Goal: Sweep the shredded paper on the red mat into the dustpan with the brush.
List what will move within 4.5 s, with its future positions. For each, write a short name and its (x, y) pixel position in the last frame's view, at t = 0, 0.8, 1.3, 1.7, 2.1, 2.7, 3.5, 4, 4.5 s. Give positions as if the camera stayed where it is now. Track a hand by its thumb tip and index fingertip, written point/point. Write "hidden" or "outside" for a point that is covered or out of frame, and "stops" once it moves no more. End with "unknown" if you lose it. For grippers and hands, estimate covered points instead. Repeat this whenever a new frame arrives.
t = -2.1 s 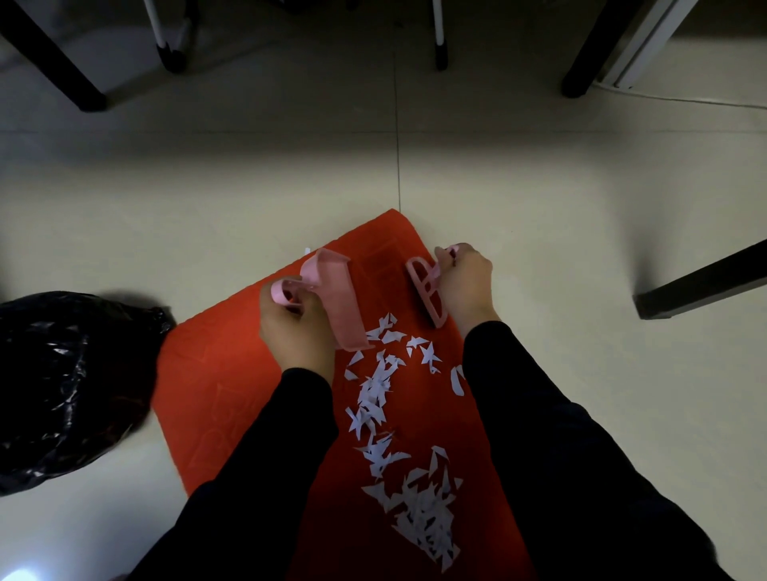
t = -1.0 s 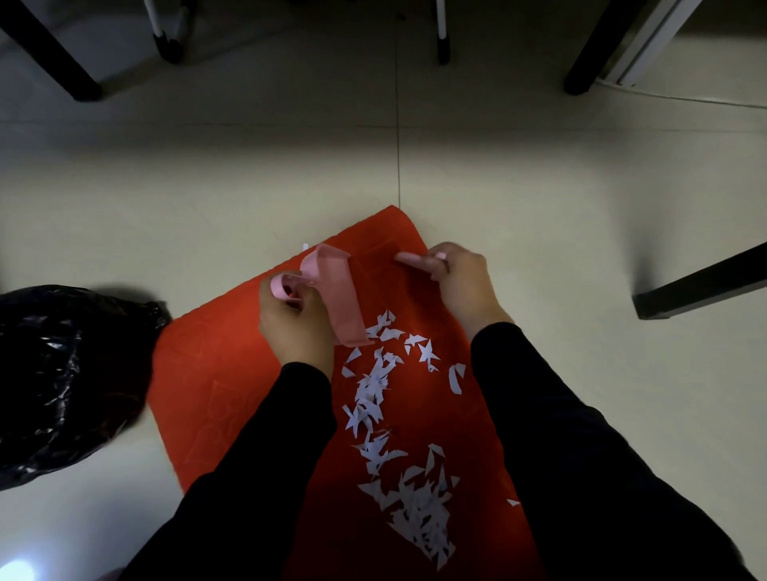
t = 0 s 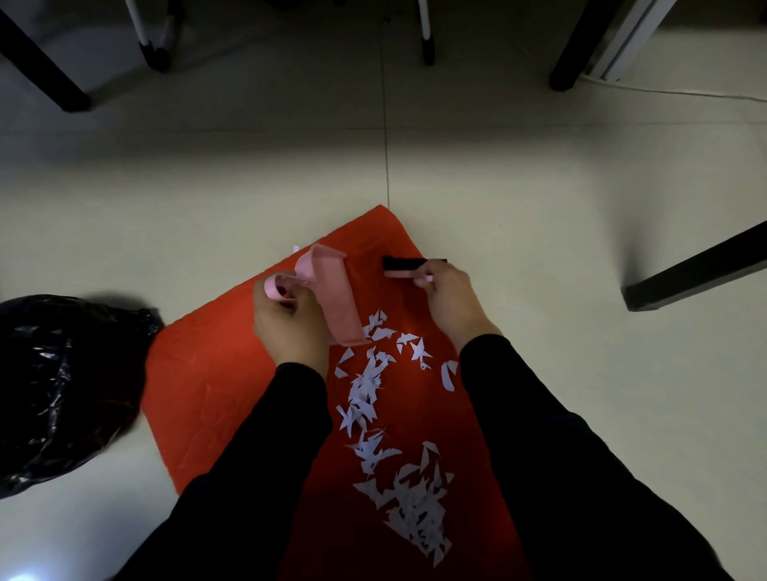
pink hand brush with black bristles: (410, 271) (438, 257) (427, 283) (414, 287) (431, 276) (430, 284) (409, 259) (409, 256) (401, 272)
right hand: (420, 274)/(413, 277) (468, 243)/(458, 243) (455, 259)/(453, 271) (447, 263)/(444, 272) (469, 258)/(468, 265) (471, 268)/(470, 269) (423, 248)/(421, 261) (427, 246)/(419, 251) (419, 262)/(408, 266)

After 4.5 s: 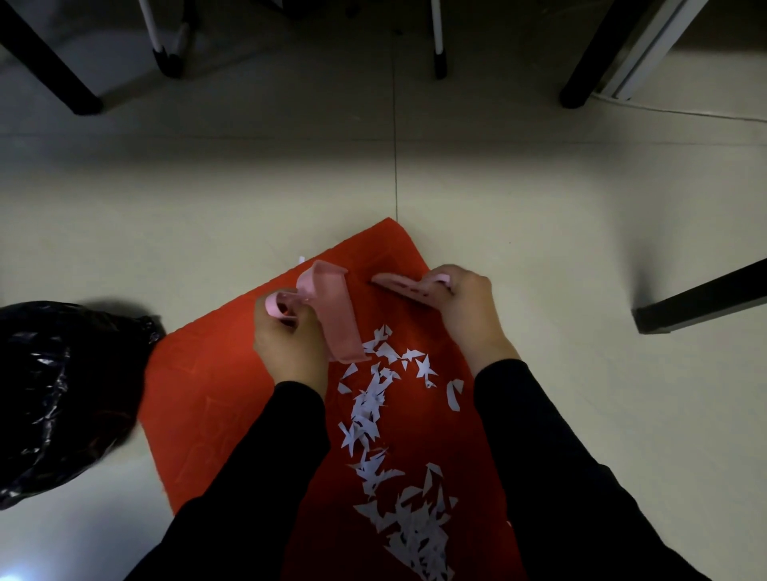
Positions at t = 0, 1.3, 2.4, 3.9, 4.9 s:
pink dustpan: (332, 308) (332, 308) (316, 335) (257, 362) (313, 323)
pink hand brush with black bristles: (410, 289) (442, 287) (394, 343) (334, 329) (415, 301)
left hand: (287, 295)/(294, 291) (287, 296)/(293, 293) (270, 327)/(275, 321) (199, 353)/(210, 349) (266, 313)/(274, 309)
right hand: (429, 279)/(418, 282) (454, 253)/(452, 267) (397, 327)/(397, 328) (345, 332)/(343, 333) (423, 269)/(425, 283)

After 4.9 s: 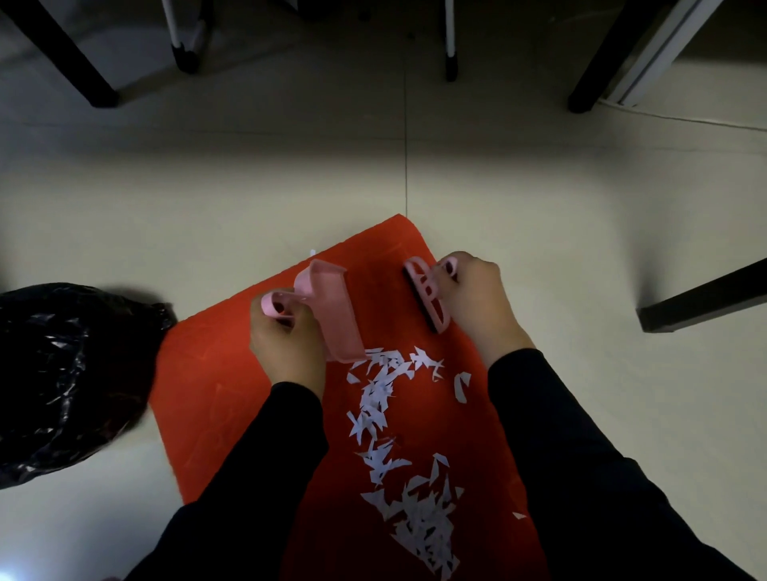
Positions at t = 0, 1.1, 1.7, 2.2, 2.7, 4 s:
pink dustpan: (330, 308) (406, 264) (410, 282) (400, 287) (364, 288) (280, 343)
pink hand brush with black bristles: (428, 291) (453, 293) (458, 291) (445, 276) (461, 280) (395, 302)
left hand: (284, 297)/(292, 293) (383, 225)/(391, 240) (394, 239)/(397, 257) (373, 244)/(382, 261) (318, 257)/(333, 275) (221, 326)/(235, 337)
right hand: (436, 259)/(437, 274) (470, 257)/(469, 273) (475, 256)/(472, 271) (456, 260)/(453, 262) (479, 248)/(471, 264) (408, 300)/(402, 302)

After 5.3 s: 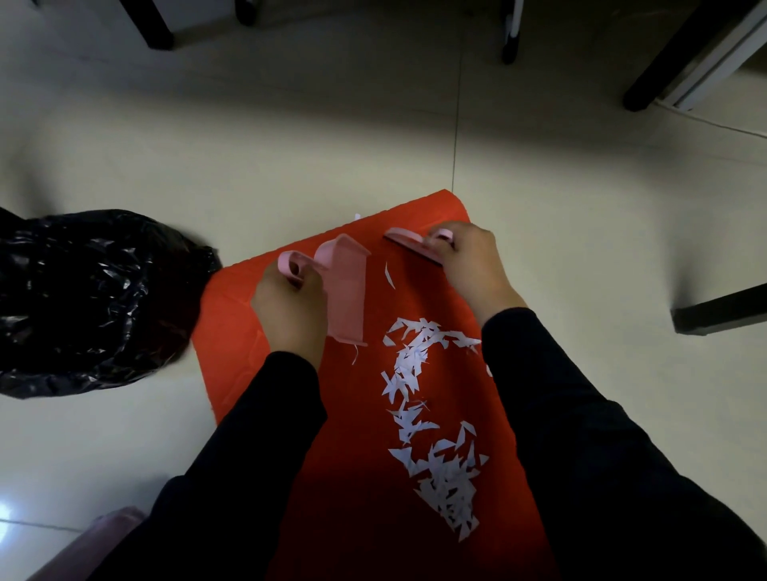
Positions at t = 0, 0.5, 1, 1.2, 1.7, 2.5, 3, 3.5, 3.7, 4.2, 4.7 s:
pink dustpan: (340, 286) (336, 289) (341, 285) (353, 277) (378, 295) (359, 286) (373, 280) (372, 281) (370, 270) (368, 281) (346, 284)
pink hand brush with black bristles: (417, 244) (416, 254) (429, 264) (425, 256) (430, 270) (437, 263) (435, 265) (432, 263) (431, 256) (427, 255) (424, 254)
left hand: (293, 262)/(305, 279) (290, 265)/(300, 279) (297, 256)/(309, 268) (315, 238)/(328, 256) (350, 253)/(358, 266) (319, 246)/(335, 267) (341, 237)/(358, 260) (336, 245)/(347, 258) (335, 234)/(343, 248) (327, 246)/(341, 262) (301, 250)/(312, 273)
right hand: (432, 234)/(422, 239) (426, 233)/(426, 238) (434, 237)/(437, 242) (436, 242)/(437, 252) (440, 256)/(437, 262) (450, 246)/(444, 252) (446, 254)/(441, 256) (443, 253)/(441, 259) (443, 249)/(437, 251) (433, 247)/(433, 258) (437, 239)/(433, 248)

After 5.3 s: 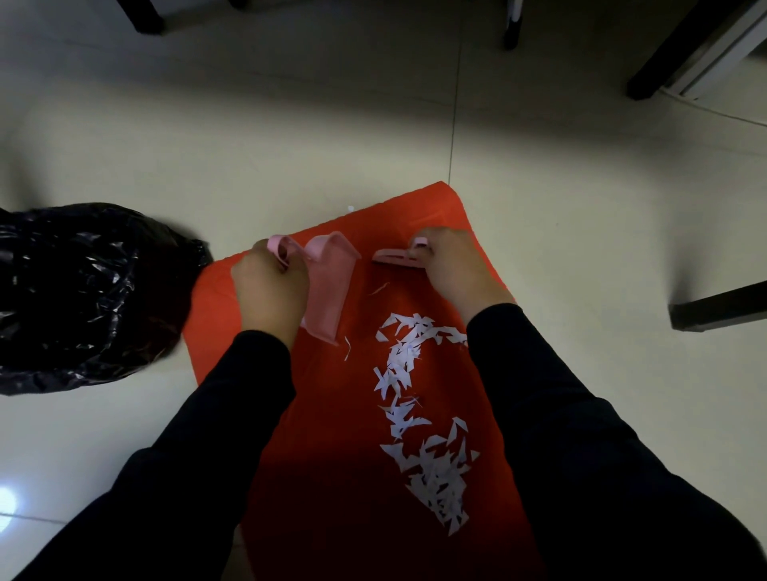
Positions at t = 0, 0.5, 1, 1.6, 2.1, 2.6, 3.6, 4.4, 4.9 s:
pink dustpan: (326, 283) (327, 288) (333, 288) (331, 285) (365, 261) (377, 291) (317, 296) (329, 288) (385, 265)
pink hand brush with black bristles: (404, 258) (401, 267) (416, 264) (417, 308) (432, 268) (427, 285) (402, 313) (405, 308) (431, 277)
left hand: (279, 244)/(289, 259) (280, 254)/(291, 276) (286, 248)/(300, 264) (285, 246)/(292, 256) (352, 251)/(349, 270) (357, 268)/(358, 278) (266, 256)/(278, 272) (280, 252)/(287, 260) (373, 250)/(373, 262)
right hand: (417, 241)/(411, 246) (407, 258)/(408, 262) (425, 246)/(426, 249) (414, 283)/(413, 283) (447, 252)/(441, 256) (442, 264)/(435, 268) (411, 297)/(407, 298) (414, 293)/(409, 293) (449, 268)/(440, 269)

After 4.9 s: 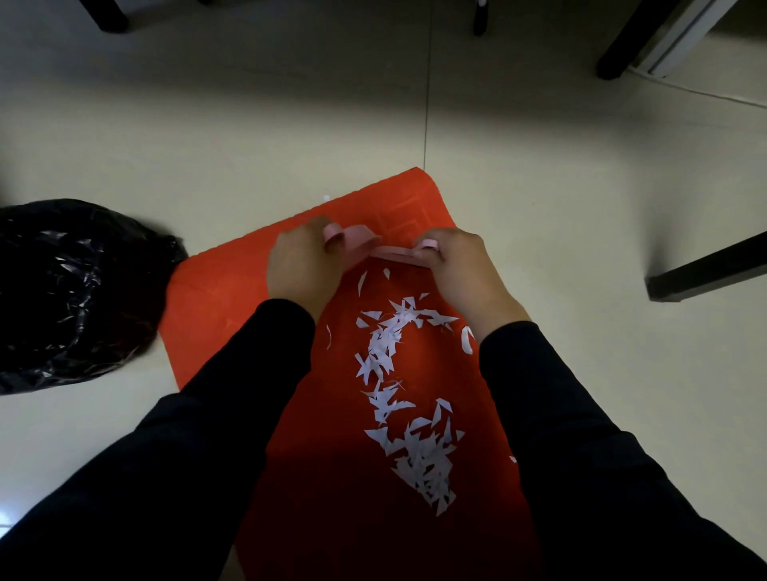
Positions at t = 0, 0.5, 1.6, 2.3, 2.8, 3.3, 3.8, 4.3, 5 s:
pink dustpan: (355, 244) (374, 260) (362, 270) (304, 285) (290, 309) (291, 331) (298, 329) (307, 327) (338, 331)
pink hand brush with black bristles: (403, 255) (405, 271) (405, 270) (380, 271) (387, 283) (401, 320) (409, 295) (416, 340) (434, 317)
shredded white paper scraps: (401, 400) (401, 400) (401, 400) (401, 400) (401, 400) (402, 414) (401, 421) (407, 424) (412, 427)
left hand: (341, 230)/(343, 242) (352, 251)/(360, 251) (352, 246)/(351, 263) (253, 239)/(265, 258) (235, 271)/(246, 283) (232, 297)/(244, 321) (232, 305)/(243, 318) (244, 311)/(250, 313) (274, 298)/(285, 319)
right hand: (420, 245)/(412, 247) (420, 260)/(411, 260) (419, 262)/(414, 259) (388, 267)/(389, 270) (394, 275)/(397, 282) (410, 299)/(404, 299) (427, 281)/(417, 285) (423, 332)/(424, 332) (454, 301)/(444, 306)

